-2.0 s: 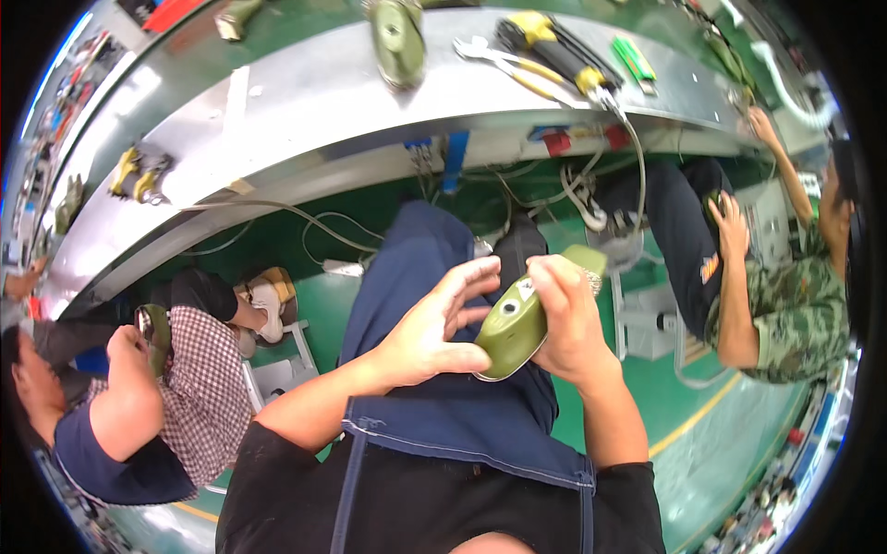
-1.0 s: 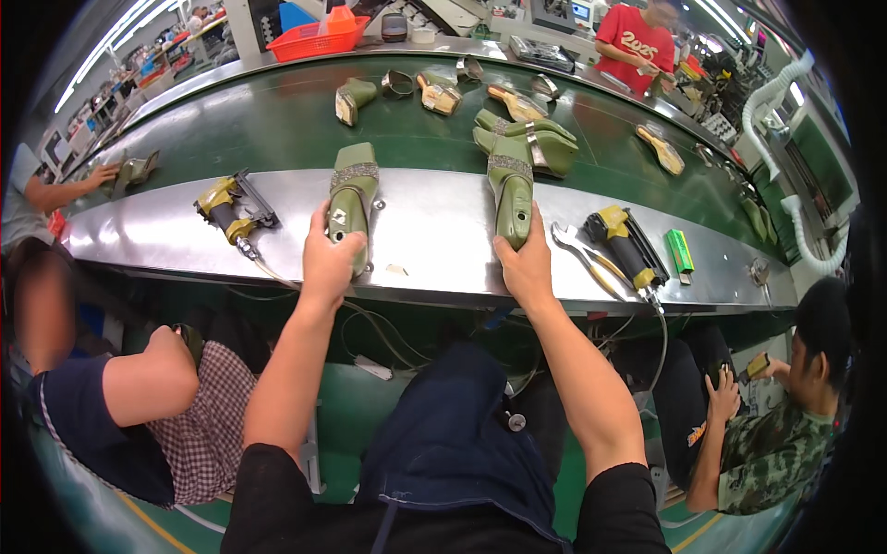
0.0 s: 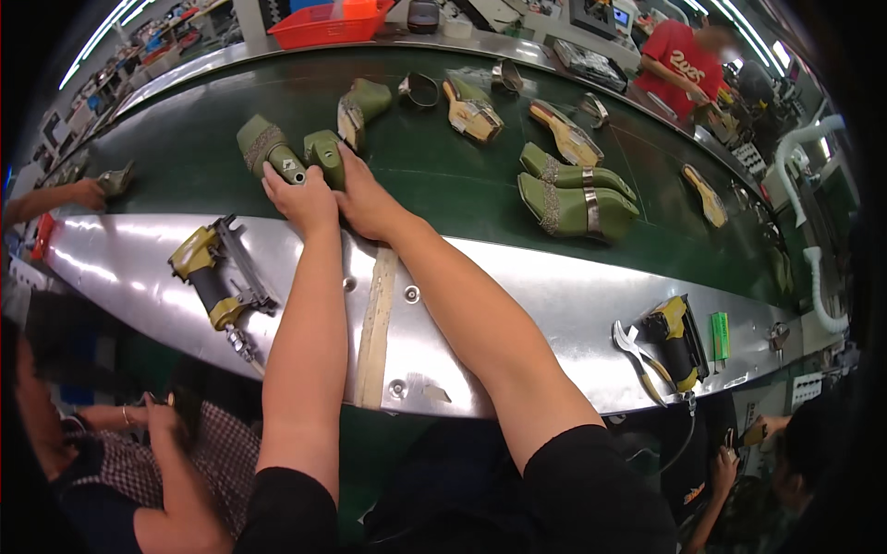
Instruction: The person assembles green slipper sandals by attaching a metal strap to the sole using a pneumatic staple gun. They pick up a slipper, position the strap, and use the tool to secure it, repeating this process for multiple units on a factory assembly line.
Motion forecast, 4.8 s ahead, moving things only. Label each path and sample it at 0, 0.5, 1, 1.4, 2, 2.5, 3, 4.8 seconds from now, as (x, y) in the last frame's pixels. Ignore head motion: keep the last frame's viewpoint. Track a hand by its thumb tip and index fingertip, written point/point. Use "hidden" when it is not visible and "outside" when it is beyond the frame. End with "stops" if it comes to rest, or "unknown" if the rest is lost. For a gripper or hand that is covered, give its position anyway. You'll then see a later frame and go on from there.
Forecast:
green shoe last with glitter-band sandal: (272, 152) (224, 169) stops
green shoe last with glitter-band sandal: (326, 158) (313, 128) (262, 155) stops
green shoe last with glitter-band sandal: (565, 134) (565, 134) (565, 134) (541, 130) (429, 147) (456, 284) stops
green shoe last with glitter-band sandal: (471, 108) (471, 108) (471, 108) (471, 108) (471, 108) (471, 108) (433, 105) (399, 255)
metallic loop strap: (592, 109) (592, 109) (592, 109) (592, 109) (592, 109) (592, 109) (592, 109) (498, 99)
metallic loop strap: (507, 78) (507, 78) (507, 78) (507, 78) (507, 78) (507, 78) (507, 78) (459, 73)
left hand: (307, 166)/(267, 166) (372, 150)/(352, 121) (403, 179)/(396, 153) (395, 182)/(390, 158) (382, 150)/(379, 136) (415, 166)/(402, 157) (383, 143)/(382, 146) (433, 204)/(438, 198)
right hand: (328, 194)/(341, 144) (354, 174)/(355, 157) (570, 121)/(578, 113) (546, 147)/(565, 141) (507, 197)/(497, 161) (482, 141)/(475, 113) (446, 110)/(449, 122) (466, 92)/(464, 82)

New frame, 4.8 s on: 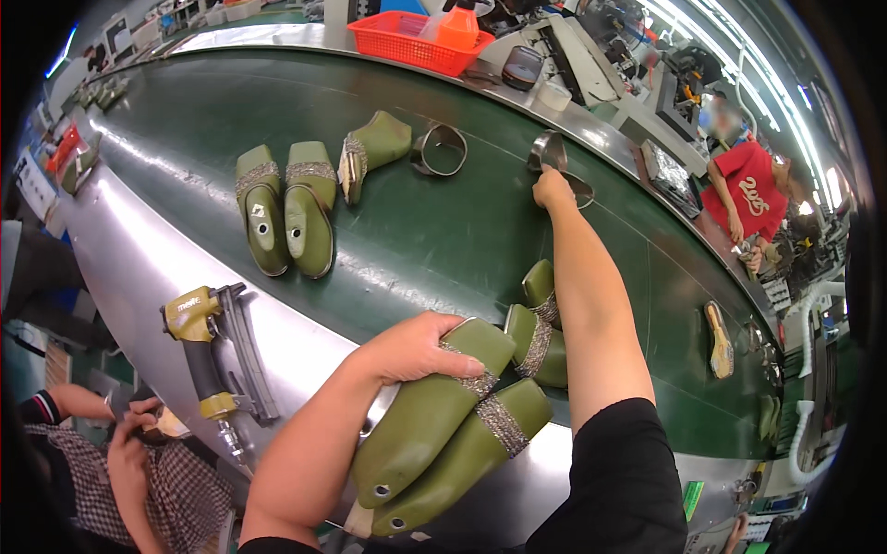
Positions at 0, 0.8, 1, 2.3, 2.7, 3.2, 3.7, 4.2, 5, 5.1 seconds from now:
green shoe last with glitter-band sandal: (471, 453) (471, 453) (471, 453) (471, 453) (471, 453) (471, 453) (564, 467) (547, 442) (507, 476) (516, 481)
green shoe last with glitter-band sandal: (430, 411) (442, 381) (446, 396) (506, 446) (467, 424) (439, 456) stops
metallic loop strap: (577, 191) (639, 488) (631, 490) (688, 517) outside outside outside outside outside outside
metallic loop strap: (547, 152) (580, 493) (580, 488) (637, 489) (639, 513) (641, 506) stops
left hand: (486, 370)/(490, 344) (483, 337)/(479, 313) (445, 368)/(438, 327) (480, 493)/(485, 461) (448, 483)/(424, 434) (536, 547)/(562, 529) (555, 510)/(571, 480) (561, 495)/(573, 449) (501, 526)/(490, 462) (510, 530)/(501, 467)
right hand: (551, 183)/(551, 168) (598, 525)/(594, 520) (595, 520)/(591, 512) (643, 526)/(653, 517) outside/(635, 553) outside outside outside outside outside

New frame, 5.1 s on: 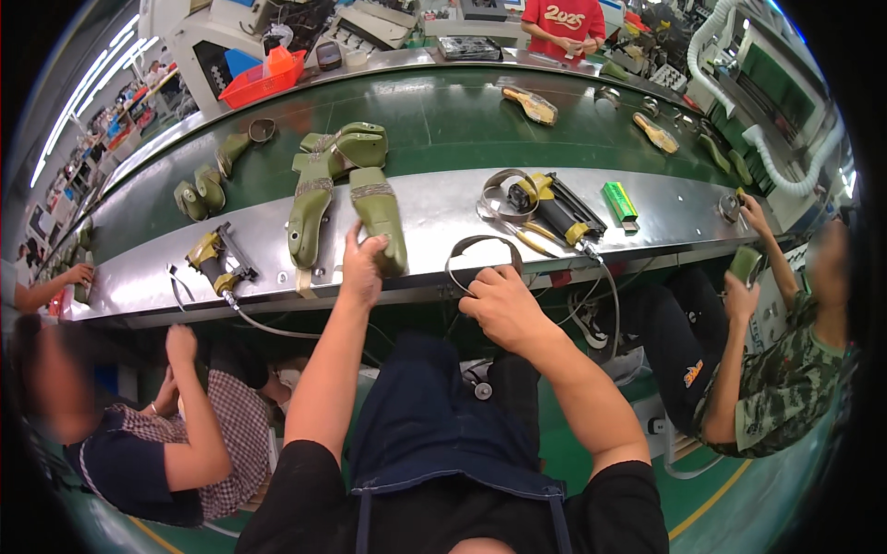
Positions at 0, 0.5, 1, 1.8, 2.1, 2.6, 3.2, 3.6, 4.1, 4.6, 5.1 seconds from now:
green shoe last with glitter-band sandal: (378, 219) (384, 213) (384, 213) (384, 213) (384, 213) (384, 213) (382, 208) (497, 378) (480, 431) (477, 428) (477, 423)
metallic loop strap: (484, 265) (434, 289) (392, 300) (391, 296) (398, 245) (401, 232) (399, 232) (496, 391) (482, 386) (479, 384) (497, 370)
left hand: (382, 238)/(365, 217) (398, 249)/(383, 215) (363, 290)/(364, 275) (351, 270)/(364, 255) (370, 238)/(367, 208) (401, 216)/(404, 199) (393, 228)/(384, 193) (477, 416)/(476, 351) (496, 419)/(494, 419) (494, 414)/(489, 420) (490, 376)/(490, 367)
right hand: (478, 310)/(475, 311) (445, 341)/(443, 340) (422, 335)/(427, 306) (403, 265)/(383, 264) (414, 214)/(412, 212) (410, 274)/(405, 265) (391, 258)/(409, 209) (528, 356)/(502, 357) (498, 374)/(498, 383) (495, 374)/(493, 388) (504, 377)/(503, 374)

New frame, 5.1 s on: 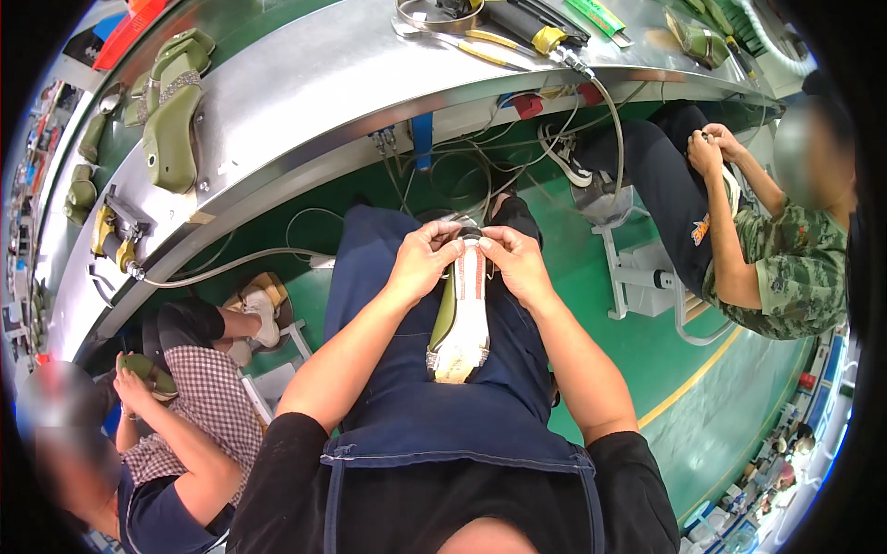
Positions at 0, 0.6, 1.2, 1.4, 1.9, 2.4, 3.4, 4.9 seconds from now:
metallic loop strap: (470, 233) (469, 238) (469, 243) (472, 242) (471, 242) (470, 248) stops
yellow-handled pliers: (464, 43) (464, 43) (464, 43) (464, 43) (464, 43) (464, 43) (464, 43) (510, 307)
left hand: (462, 243)/(461, 229) (460, 253)/(461, 232) (465, 248)/(461, 237) (467, 247)/(463, 239) (468, 248)/(463, 239) (487, 321)/(461, 275) (481, 324)/(450, 306) (484, 323)/(453, 305)
right hand: (482, 240)/(479, 235) (483, 250)/(481, 233) (483, 256)/(480, 239) (483, 248)/(480, 240) (479, 245)/(480, 240) (467, 288)/(472, 280) (497, 185)/(510, 170) (543, 329)/(541, 315)

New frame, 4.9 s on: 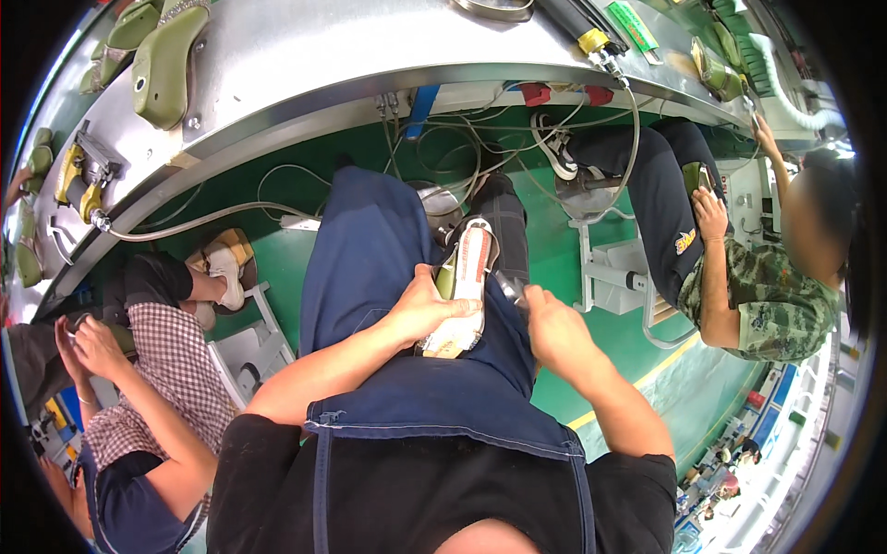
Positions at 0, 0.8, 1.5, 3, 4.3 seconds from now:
yellow-handled pliers: (510, 289) (506, 295) (500, 299) (483, 273) (487, 281)
left hand: (477, 302)/(443, 280) (477, 304)/(442, 281) (479, 306)/(442, 280) (482, 289)/(460, 282) (473, 298)/(436, 251)
right hand: (536, 314)/(535, 300) (527, 319)/(527, 311) (519, 326)/(521, 319) (502, 305)/(485, 255) (513, 302)/(512, 288)

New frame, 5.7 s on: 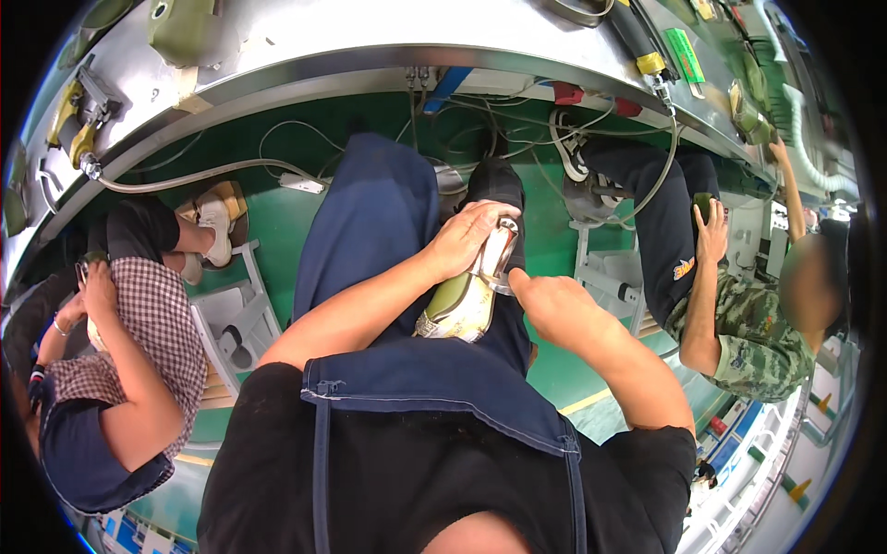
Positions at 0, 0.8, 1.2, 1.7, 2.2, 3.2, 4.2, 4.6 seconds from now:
metallic loop strap: (506, 226) (486, 223) (479, 223) (482, 222) (481, 221) (493, 222) stops
metallic loop strap: (577, 10) (577, 10) (577, 10) outside outside (595, 23) stops
yellow-handled pliers: (499, 284) (662, 104) outside hidden hidden hidden hidden hidden
yellow and black pneumatic staple gun: (640, 39) (640, 39) (640, 39) (638, 11) outside (548, 293) (544, 266) (538, 273)
left hand: (498, 217)/(511, 214) (478, 261)/(456, 240) (472, 264)/(449, 237) (478, 263)/(453, 235) (477, 262)/(453, 235) (479, 262)/(454, 232) (489, 277)/(457, 233) (489, 289)/(457, 233)
right hand: (530, 300)/(529, 294) (652, 121)/(660, 98) (599, 18)/(626, 9) (645, 40)/(657, 19) (663, 7)/outside (568, 330)/(564, 305) (565, 311)/(558, 287) (565, 313)/(558, 290)

